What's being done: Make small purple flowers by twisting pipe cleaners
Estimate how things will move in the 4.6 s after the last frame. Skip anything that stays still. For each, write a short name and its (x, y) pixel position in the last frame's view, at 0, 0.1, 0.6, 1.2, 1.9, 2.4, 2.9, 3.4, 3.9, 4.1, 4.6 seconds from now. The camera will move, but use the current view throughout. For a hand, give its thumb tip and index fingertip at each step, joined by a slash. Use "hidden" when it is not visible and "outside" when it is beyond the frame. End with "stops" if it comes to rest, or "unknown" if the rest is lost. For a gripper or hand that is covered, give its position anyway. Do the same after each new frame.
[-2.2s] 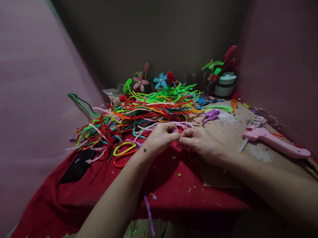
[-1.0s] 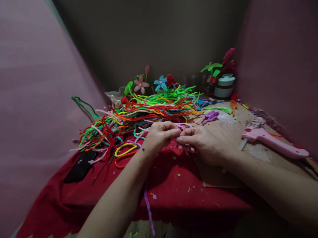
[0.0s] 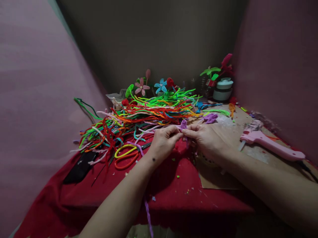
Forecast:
folded purple pipe cleaner petal: (183, 128) (184, 129) (186, 125) (187, 126) (182, 131) (182, 135) (179, 135) (179, 133) (180, 130) stops
left hand: (183, 135)/(180, 141) (183, 135)/(181, 142) (184, 127)/(182, 133) (191, 140)/(187, 138) (182, 128)/(182, 128) (184, 127)/(179, 132) (181, 127)/(176, 130) (179, 125)/(177, 131) (174, 130)/(177, 132) (179, 130)/(178, 135) (174, 121)/(176, 133)
right hand: (180, 130)/(187, 137) (181, 130)/(187, 137) (183, 126)/(186, 131) (182, 127)/(186, 132) (179, 133)/(185, 139) (176, 138)/(182, 146) (179, 138)/(184, 146) (179, 136)/(185, 143) (179, 135)/(186, 141) (179, 133)/(183, 138) (180, 132)/(182, 132)

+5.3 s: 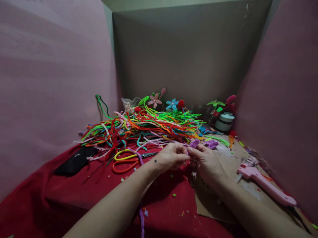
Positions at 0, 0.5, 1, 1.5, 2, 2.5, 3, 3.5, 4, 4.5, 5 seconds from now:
left hand: (192, 158)/(187, 157) (189, 151)/(185, 154) (185, 152)/(186, 151) (185, 152)/(185, 155) (185, 152)/(184, 152) (185, 155)/(189, 153) (187, 154)/(182, 159) (187, 153)/(187, 153) (188, 146)/(187, 159) (182, 149)/(183, 156) (185, 149)/(182, 157)
right hand: (188, 147)/(192, 153) (188, 146)/(191, 152) (187, 147)/(188, 150) (187, 147)/(187, 152) (184, 148)/(186, 153) (186, 152)/(186, 155) (185, 150)/(186, 156) (189, 150)/(193, 153) (187, 149)/(187, 152) (188, 145)/(188, 150) (193, 142)/(195, 148)

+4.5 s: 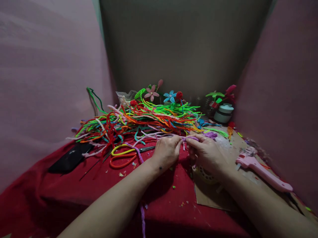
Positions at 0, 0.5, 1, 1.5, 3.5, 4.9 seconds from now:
folded purple pipe cleaner petal: (191, 139) (189, 139) (210, 137) stops
long purple pipe cleaner: (142, 209) (142, 209) (142, 209) (140, 191) (212, 128) (183, 139)
left hand: (181, 142)/(181, 148) (184, 142)/(181, 150) (175, 136)/(174, 142) (145, 152)/(152, 156) (179, 141)/(176, 149) (183, 138)/(183, 138)
right hand: (186, 138)/(187, 143) (192, 134)/(194, 141) (220, 121)/(214, 121) (186, 148)/(179, 147) (206, 123)/(204, 119) (183, 139)/(181, 149)

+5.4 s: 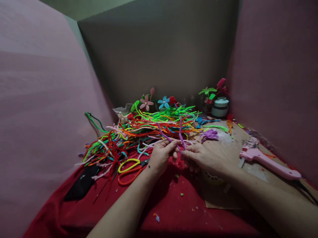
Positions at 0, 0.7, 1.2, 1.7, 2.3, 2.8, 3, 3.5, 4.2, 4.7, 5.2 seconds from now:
long purple pipe cleaner: (179, 147) (177, 142) (177, 141) (177, 140) (175, 144) (176, 144) (175, 145) (176, 143) (175, 143) (178, 147) (179, 147)
left hand: (179, 141)/(181, 145) (178, 142)/(182, 143) (179, 141)/(182, 142) (182, 143)/(182, 146) (175, 136)/(172, 140) (177, 137)/(171, 141) (176, 136)/(169, 140) (178, 141)/(173, 144) (180, 142)/(176, 148) (181, 143)/(177, 148) (184, 144)/(180, 149)
right hand: (182, 153)/(184, 166) (183, 148)/(180, 149) (183, 148)/(184, 148) (180, 150)/(181, 154) (178, 153)/(183, 159) (177, 151)/(180, 158) (177, 152)/(181, 158) (178, 154)/(180, 160) (180, 155)/(184, 166) (180, 151)/(180, 160) (181, 152)/(183, 157)

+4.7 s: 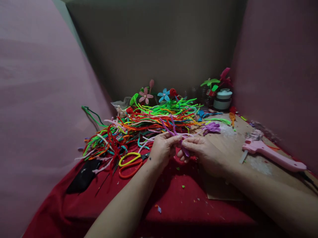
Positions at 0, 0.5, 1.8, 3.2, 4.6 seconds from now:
long purple pipe cleaner: (179, 140) (181, 140) (187, 145) (182, 137) (183, 146)
left hand: (183, 136)/(178, 141) (185, 136)/(181, 142) (181, 145)/(184, 147) (187, 143)/(182, 150) (182, 140)/(177, 139)
right hand: (181, 144)/(182, 153) (182, 145)/(184, 150) (184, 147)/(189, 155) (188, 148)/(187, 156) (183, 146)/(190, 153)

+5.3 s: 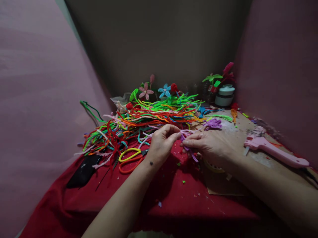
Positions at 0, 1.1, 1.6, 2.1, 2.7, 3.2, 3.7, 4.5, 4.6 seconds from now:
long purple pipe cleaner: (185, 141) (184, 140) (184, 143) (185, 143) (185, 146) (187, 151) (190, 136) (195, 132) (194, 135)
left hand: (182, 134)/(181, 135) (183, 134)/(181, 138) (183, 137)/(185, 139) (184, 138)/(186, 138) (183, 136)/(183, 141) (187, 137)/(184, 142) (193, 141)/(190, 147) (191, 148)/(191, 136) (189, 144)/(192, 136)
right hand: (183, 144)/(189, 151) (181, 146)/(184, 152) (182, 149)/(185, 159) (183, 149)/(186, 158) (181, 150)/(185, 158) (181, 147)/(181, 152) (187, 136)/(185, 136) (193, 128)/(197, 129) (191, 129)/(196, 130)

